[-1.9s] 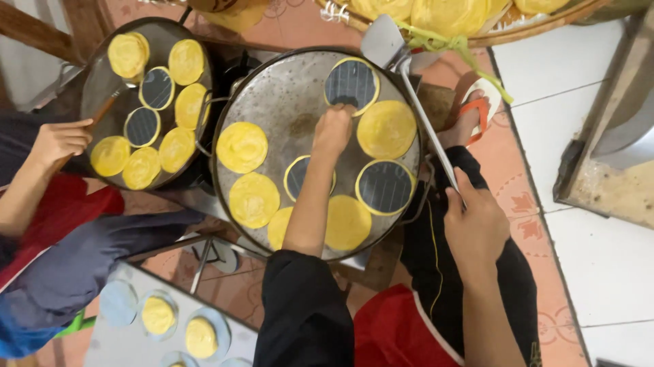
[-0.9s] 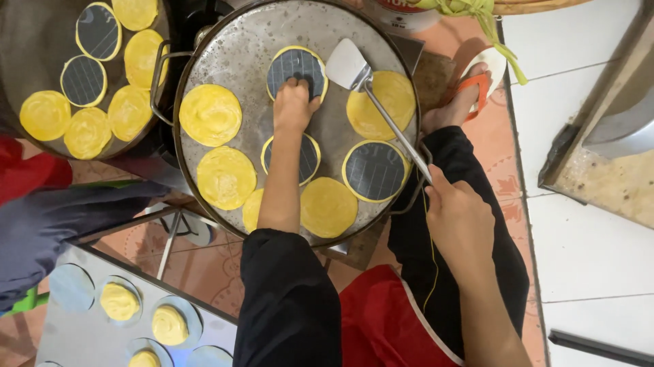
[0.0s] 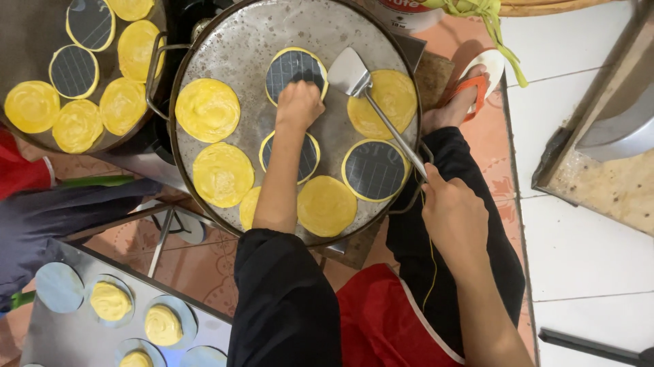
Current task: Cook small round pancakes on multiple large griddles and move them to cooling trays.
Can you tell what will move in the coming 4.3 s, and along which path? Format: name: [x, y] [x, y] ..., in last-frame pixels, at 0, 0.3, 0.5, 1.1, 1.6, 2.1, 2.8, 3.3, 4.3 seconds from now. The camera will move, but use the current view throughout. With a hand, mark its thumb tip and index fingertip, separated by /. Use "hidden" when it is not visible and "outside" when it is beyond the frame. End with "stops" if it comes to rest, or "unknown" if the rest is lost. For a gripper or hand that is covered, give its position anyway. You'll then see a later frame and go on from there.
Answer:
long metal spatula: [382, 117] [384, 111] [379, 118] [385, 169] [340, 111] [337, 120] [367, 98] [400, 174] [400, 124]
round blue-and-black pressing disc: [295, 77] [296, 75] [289, 70] [237, 246] [257, 343] [259, 345] [236, 330] outside outside
round yellow pancake: [297, 77] [303, 80] [303, 80] [303, 80] [274, 44] [263, 73] [260, 52] stops
left hand: [314, 101]/[310, 98] [306, 91]/[301, 89] [288, 79]/[287, 78] [206, 255]/[219, 247] [234, 344]/[246, 324] [240, 343]/[248, 329] [236, 339]/[227, 333] outside outside
right hand: [426, 187]/[428, 167] [427, 188]/[431, 167] [424, 187]/[425, 167] [424, 216]/[426, 210] [379, 162]/[378, 158] [381, 155]/[382, 139] [398, 179]/[394, 163] [397, 198]/[390, 186] [399, 189]/[398, 174]

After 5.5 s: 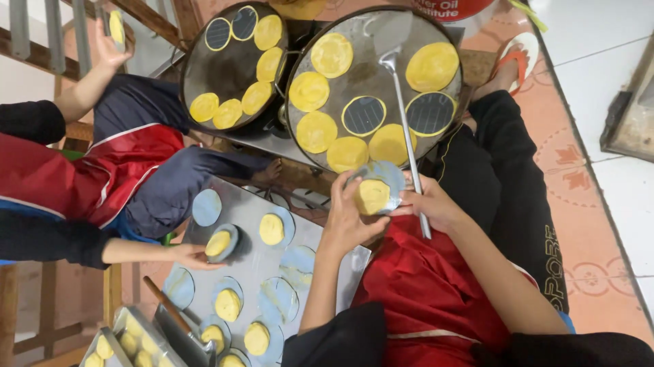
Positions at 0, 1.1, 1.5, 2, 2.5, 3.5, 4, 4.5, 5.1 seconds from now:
long metal spatula: [403, 117] [389, 112] [388, 118] [388, 117] [402, 116] [397, 124] [472, 132] [485, 189] [495, 232]
round blue-and-black pressing disc: [378, 188] [378, 193] [379, 195] [376, 192] [376, 191] [381, 186] [366, 80] [367, 92] [365, 101]
round yellow pancake: [373, 196] [380, 190] [382, 194] [384, 194] [380, 190] [382, 179] hidden hidden hidden
left hand: [385, 217]/[358, 176] [383, 196]/[363, 171] [385, 204]/[376, 173] [394, 220]/[384, 179] [354, 224]/[341, 190] [379, 184]/[367, 170] [360, 104]/[359, 92] [368, 76]/[353, 60] [372, 86]/[361, 70]
right hand: [399, 193]/[388, 177] [396, 193]/[386, 179] [396, 194]/[385, 178] [397, 196]/[387, 180] [402, 191]/[392, 177] [403, 198]/[400, 175] [434, 210]/[429, 200] unknown

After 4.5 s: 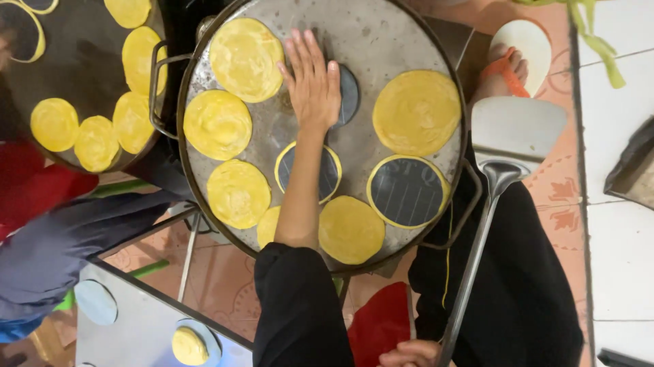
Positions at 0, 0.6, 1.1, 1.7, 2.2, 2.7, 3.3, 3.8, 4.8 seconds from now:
long metal spatula: [476, 227] [470, 234] [471, 237] [486, 236] [480, 239] [475, 239] [476, 236] [477, 230] [475, 236]
round blue-and-black pressing disc: [332, 95] [329, 107] [330, 108] [332, 107] [335, 116] [335, 119] [334, 109] [332, 102] [327, 54]
round yellow pancake: hidden hidden [332, 110] [335, 109] [336, 119] [335, 120] [334, 110] [332, 103] [327, 56]
left hand: [332, 63]/[307, 33] [338, 78]/[321, 48] [339, 79]/[322, 49] [387, 119]/[337, 90] [390, 129]/[348, 97] [383, 123]/[349, 99] [330, 136]/[335, 134] [336, 138]/[350, 122] [327, 87]/[336, 57]

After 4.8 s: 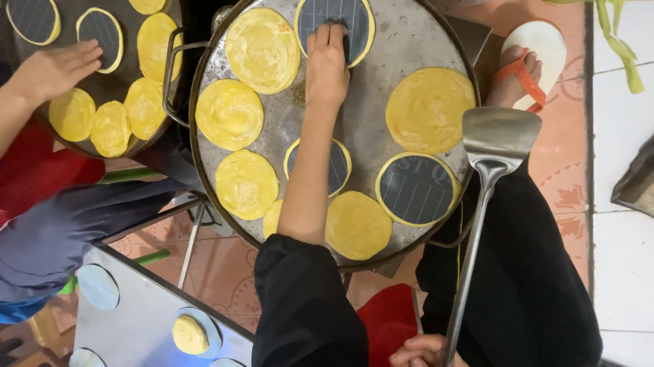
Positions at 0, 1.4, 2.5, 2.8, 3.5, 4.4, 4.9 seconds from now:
long metal spatula: [477, 224] [455, 198] [403, 132] [449, 48] [481, 163] outside outside
round blue-and-black pressing disc: [334, 28] [297, 39] stops
round yellow pancake: [334, 30] [297, 42] stops
round yellow pancake: [429, 110] [411, 95] [335, 71] outside outside hidden hidden
left hand: [333, 64]/[344, 31] [294, 325]/[294, 313] [295, 316]/[297, 308] [296, 302]/[299, 294] [354, 193]/[355, 184] [576, 183]/[574, 171] [593, 160]/[591, 136]
right hand: [414, 356]/[410, 340] [510, 257]/[511, 245] [469, 183]/[467, 163] [527, 162]/[516, 158] [549, 246]/[543, 216] outside [630, 346]/[629, 337]

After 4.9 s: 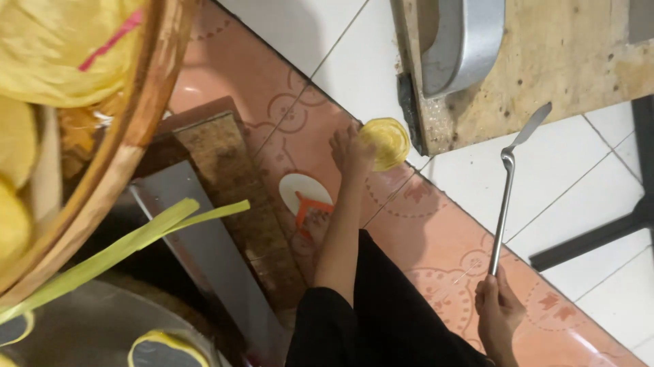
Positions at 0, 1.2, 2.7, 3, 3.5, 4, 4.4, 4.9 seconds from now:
long metal spatula: [506, 194] [506, 247] [218, 268] [202, 304] [182, 305] [178, 317] [216, 345] [203, 262]
round blue-and-black pressing disc: [166, 356] [166, 356] [161, 251] [154, 256] [163, 237] [167, 246] outside outside
round yellow pancake: [167, 352] [167, 352] [182, 222] [180, 218] [198, 194] [198, 194] [198, 194] [159, 190]
left hand: [372, 145]/[357, 129] outside [183, 230]/[174, 226] [182, 229]/[163, 234] [177, 222]/[175, 214] [154, 242]/[155, 236] outside outside
right hand: [491, 279]/[492, 265] [488, 325]/[492, 302] [323, 359]/[310, 324] [316, 364]/[299, 343] [281, 352]/[274, 326] [271, 354]/[261, 323] outside/[297, 352] [296, 272]/[280, 255]

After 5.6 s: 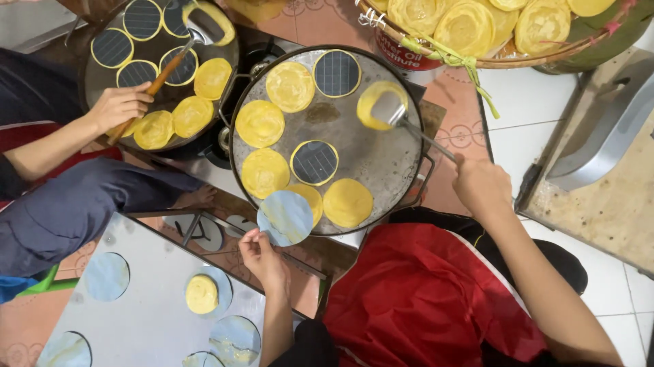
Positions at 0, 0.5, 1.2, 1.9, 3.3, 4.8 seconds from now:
long metal spatula: [417, 133] [417, 121] [435, 145] [454, 172] [471, 184] [493, 167]
round blue-and-black pressing disc: [285, 218] [280, 234] outside outside outside hidden
round yellow pancake: [381, 105] [382, 93] [399, 105] stops
round blue-and-black pressing disc: [211, 292] [211, 292] [211, 292] [248, 267] [422, 215] [387, 168]
yellow dough round: [201, 295] [201, 295] [201, 295] [243, 271] [421, 213] hidden
left hand: [262, 234]/[256, 232] [251, 248]/[245, 245] outside [274, 270]/[218, 270] [442, 282]/[447, 230] [395, 152]/[382, 133]
right hand: [460, 167]/[467, 175] [459, 151]/[463, 150] [429, 180]/[437, 191] [461, 188]/[454, 177] [447, 228]/[439, 206] [461, 236]/[460, 209]

